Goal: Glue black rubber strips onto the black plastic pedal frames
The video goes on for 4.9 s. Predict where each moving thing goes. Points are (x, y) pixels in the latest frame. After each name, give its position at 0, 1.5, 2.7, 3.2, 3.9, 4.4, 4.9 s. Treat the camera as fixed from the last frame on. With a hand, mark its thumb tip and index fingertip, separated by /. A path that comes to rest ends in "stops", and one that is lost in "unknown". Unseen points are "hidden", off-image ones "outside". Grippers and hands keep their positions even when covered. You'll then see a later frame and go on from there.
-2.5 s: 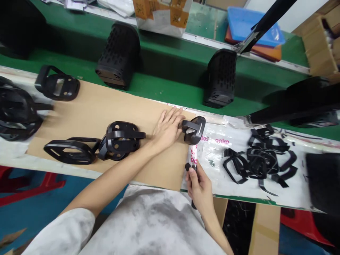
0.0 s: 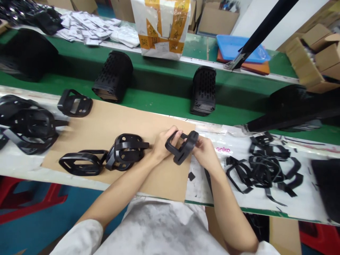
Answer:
black plastic pedal frame: (183, 147) (206, 140) (118, 156) outside outside hidden hidden
black plastic pedal frame: (81, 162) (81, 162) (81, 162) (81, 162) (81, 162) (103, 167) (130, 172)
left hand: (181, 131)/(177, 139) (188, 137)/(188, 131) (92, 155)/(114, 154) outside (37, 158)/(43, 152) unknown
right hand: (184, 139)/(182, 140) (189, 136)/(187, 132) (183, 145)/(180, 148) unknown

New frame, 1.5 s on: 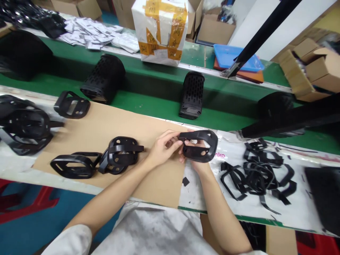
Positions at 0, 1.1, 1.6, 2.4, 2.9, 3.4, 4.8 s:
black plastic pedal frame: (199, 145) (102, 160) outside outside hidden hidden hidden
black plastic pedal frame: (74, 165) (74, 165) (74, 165) (74, 165) (95, 170) (122, 176) (176, 135)
black rubber strip: (234, 180) (234, 180) (234, 180) (234, 180) (234, 180) (235, 180) (199, 146)
left hand: (182, 142)/(183, 135) (81, 158)/(106, 157) outside (28, 159)/(35, 153) unknown
right hand: (184, 140)/(182, 136) (178, 149)/(175, 152) unknown

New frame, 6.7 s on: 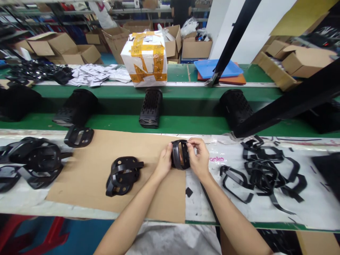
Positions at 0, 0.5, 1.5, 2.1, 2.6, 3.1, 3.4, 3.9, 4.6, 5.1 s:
black rubber strip: (188, 152) (185, 153) (187, 152) (186, 152) (197, 142) (186, 152) (186, 154) (183, 152) hidden hidden
left hand: (172, 142)/(182, 151) (174, 144)/(176, 144) (176, 143)/(180, 144) (175, 143)/(178, 146) (178, 147)/(179, 148) (172, 142)/(178, 147) (172, 143)/(178, 148) (175, 152)/(170, 150) (169, 141)/(170, 153) (170, 141)/(177, 151)
right hand: (190, 143)/(188, 144) (185, 145)/(184, 145) (189, 143)/(186, 142) (188, 143)/(186, 142) (204, 137)/(204, 137) (190, 143)/(187, 143) (187, 145)/(183, 145) (185, 145)/(180, 138) (184, 161)/(177, 137) (189, 155)/(184, 134)

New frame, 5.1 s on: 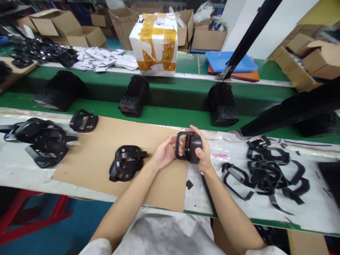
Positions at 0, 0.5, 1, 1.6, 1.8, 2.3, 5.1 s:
black plastic pedal frame: (189, 147) (200, 142) (200, 141) (183, 142) (181, 142) (184, 145) (178, 148)
hammer with white wrapped head and black handle: (203, 177) (203, 177) (203, 177) (203, 177) (202, 174) (194, 179) (191, 166)
left hand: (175, 133)/(181, 144) (185, 144)/(189, 148) (188, 145)/(189, 147) (178, 142)/(171, 148) (174, 141)/(170, 147) (174, 144)/(176, 133) (182, 144)/(190, 145)

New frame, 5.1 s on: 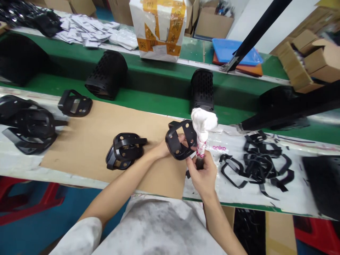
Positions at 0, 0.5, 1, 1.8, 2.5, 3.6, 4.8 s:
black plastic pedal frame: (181, 139) (189, 145) (189, 140) (189, 142) (190, 142) (189, 141) (175, 134)
hammer with white wrapped head and black handle: (200, 156) (208, 147) (203, 159) (198, 174) (200, 173) (193, 171) (208, 167)
left hand: (187, 134)/(192, 136) (181, 140)/(186, 131) (179, 136)/(184, 127) (175, 141)/(180, 128) (175, 141)/(181, 129) (175, 140)/(181, 128) (175, 127)/(175, 135)
right hand: (188, 156)/(191, 150) (198, 142)/(202, 154) unknown

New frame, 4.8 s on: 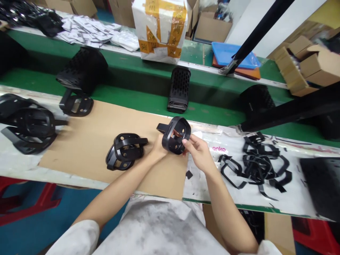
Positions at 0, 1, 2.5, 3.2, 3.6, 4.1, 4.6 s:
black plastic pedal frame: (176, 135) (184, 142) (162, 151) outside hidden hidden hidden
black plastic pedal frame: (129, 148) (129, 148) (129, 148) (129, 148) (129, 148) (157, 143) (176, 121)
left hand: (175, 127)/(175, 135) (179, 128)/(178, 129) (160, 155)/(162, 154) outside (18, 117)/(29, 116) (153, 134)/(157, 126) (188, 120)/(186, 118)
right hand: (183, 138)/(178, 138) (187, 132)/(185, 129) (173, 148)/(169, 145) (171, 143)/(170, 142) (171, 141)/(169, 142) (171, 141)/(168, 144) (231, 142)/(229, 146)

